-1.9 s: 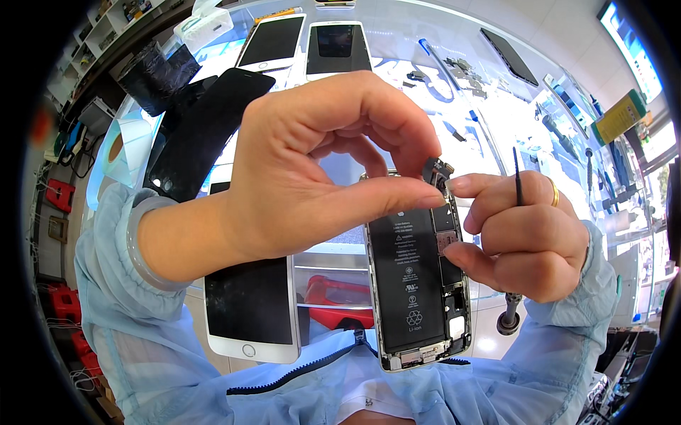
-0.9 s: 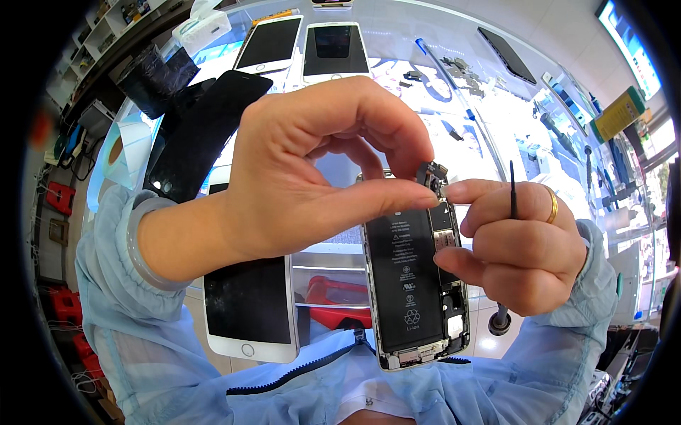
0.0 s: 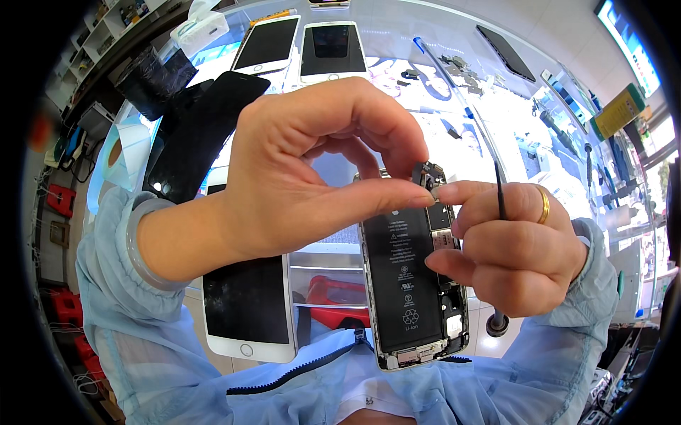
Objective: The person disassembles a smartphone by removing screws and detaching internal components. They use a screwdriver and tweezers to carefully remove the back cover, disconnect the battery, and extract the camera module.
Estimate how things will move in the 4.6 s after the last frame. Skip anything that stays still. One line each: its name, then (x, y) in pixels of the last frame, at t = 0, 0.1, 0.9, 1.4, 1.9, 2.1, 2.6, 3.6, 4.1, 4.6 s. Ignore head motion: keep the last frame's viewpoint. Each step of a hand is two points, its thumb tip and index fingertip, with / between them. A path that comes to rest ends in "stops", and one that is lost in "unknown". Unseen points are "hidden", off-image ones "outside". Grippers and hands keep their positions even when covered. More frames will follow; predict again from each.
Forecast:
silver precision screwdriver: (502, 252) (504, 252) (503, 254) (514, 264) (517, 269) (522, 260) (512, 257) (510, 257) (534, 199) (524, 179)
small camera module: (429, 176) (429, 177) (428, 178) (439, 188) (440, 190) (438, 189) (438, 189) (436, 190) (436, 184) (438, 149)
right hand: (428, 248)/(479, 272) (433, 246)/(483, 268) (432, 253)/(482, 275) (442, 228)/(496, 233) (443, 234)/(502, 236) (438, 267)/(499, 290) (436, 264)/(490, 295) (434, 265)/(488, 296) (471, 179)/(493, 156) (451, 168)/(459, 141)

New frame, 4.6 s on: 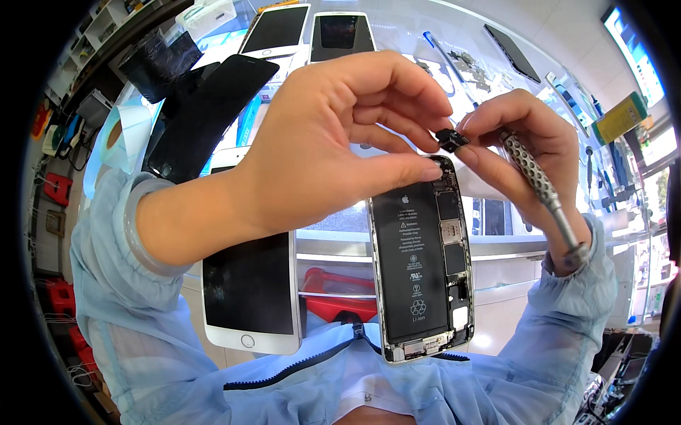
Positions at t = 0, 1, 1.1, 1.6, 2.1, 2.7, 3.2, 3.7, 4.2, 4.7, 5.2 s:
silver precision screwdriver: (532, 173) (495, 194) (497, 191) (492, 176) (497, 167) (499, 197) (503, 193) (509, 188) (499, 193) (497, 179) (510, 135)
small camera module: (450, 139) (438, 160) (438, 160) (436, 162) (434, 166) hidden hidden hidden hidden hidden (440, 163)
left hand: (422, 176)/(444, 111) (401, 214)/(433, 156) (401, 214)/(433, 156) (403, 216)/(439, 160) (401, 219)/(435, 165) (386, 229)/(422, 186) (382, 233)/(415, 191) (390, 235)/(421, 188) (389, 234)/(421, 189) (386, 232)/(421, 187) (390, 229)/(423, 178)
right hand: (461, 160)/(470, 133) (463, 172)/(457, 163) (462, 172)/(457, 162) (455, 166)/(453, 152) (451, 167)/(449, 157) (479, 180)/(453, 162) (480, 176)/(461, 162) (486, 163)/(463, 154) (483, 181)/(465, 159) (477, 151)/(465, 136) (478, 127)/(477, 114)

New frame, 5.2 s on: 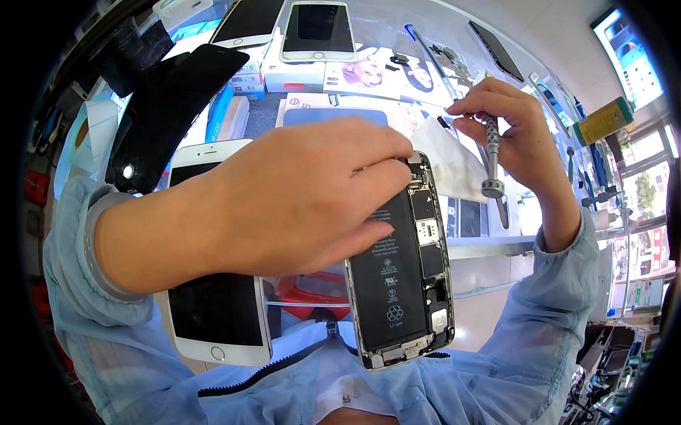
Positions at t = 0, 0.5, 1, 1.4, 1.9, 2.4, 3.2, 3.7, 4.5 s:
silver precision screwdriver: (492, 133) (502, 144) (498, 176) (500, 172) (492, 186) (476, 168) (483, 187) (482, 188) (507, 81)
small black camera cover bracket: (444, 122) (445, 118) (423, 156) (420, 158) (417, 156) (414, 156) (417, 160) (418, 164) hidden
left hand: (363, 230)/(399, 178) (366, 218)/(404, 155) (404, 164)/(401, 129) (400, 171)/(404, 129) (398, 174)/(403, 134) (370, 147)/(393, 139) (364, 173)/(401, 158) (365, 176)/(403, 160) (369, 197)/(410, 164)
right hand: (459, 123)/(458, 110) (451, 127)/(451, 117) (431, 157)/(432, 151) (428, 158)/(426, 150) (430, 171)/(429, 139) (429, 160)/(430, 145) (445, 172)/(433, 157) (458, 168)/(437, 153) (487, 79)/(487, 55)

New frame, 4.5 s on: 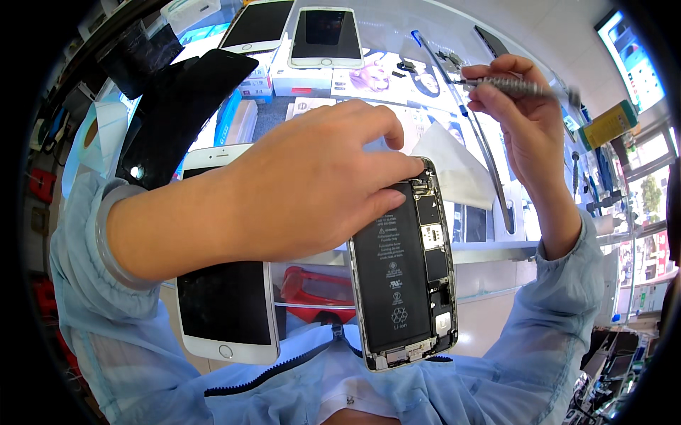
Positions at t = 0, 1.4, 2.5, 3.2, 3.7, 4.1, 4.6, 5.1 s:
silver precision screwdriver: (514, 87) (527, 106) (525, 153) (521, 150) (517, 129) (490, 99) (490, 98) (498, 97)
right hand: (494, 86)/(494, 61) (505, 114)/(520, 87) (482, 160)/(518, 132) (479, 159)/(512, 131) (473, 146)/(495, 97) (452, 130)/(505, 30) (456, 133)/(538, 25) (460, 120)/(548, 20)

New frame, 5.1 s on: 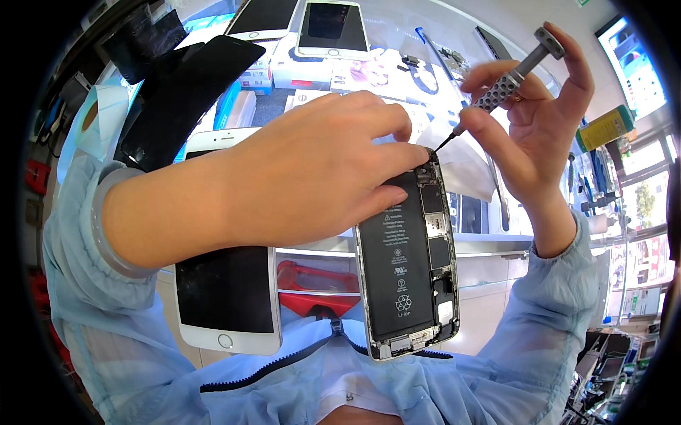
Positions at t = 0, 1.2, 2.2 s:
left hand: (378, 196)/(419, 157) (376, 194)/(417, 157) (376, 196)/(401, 163)

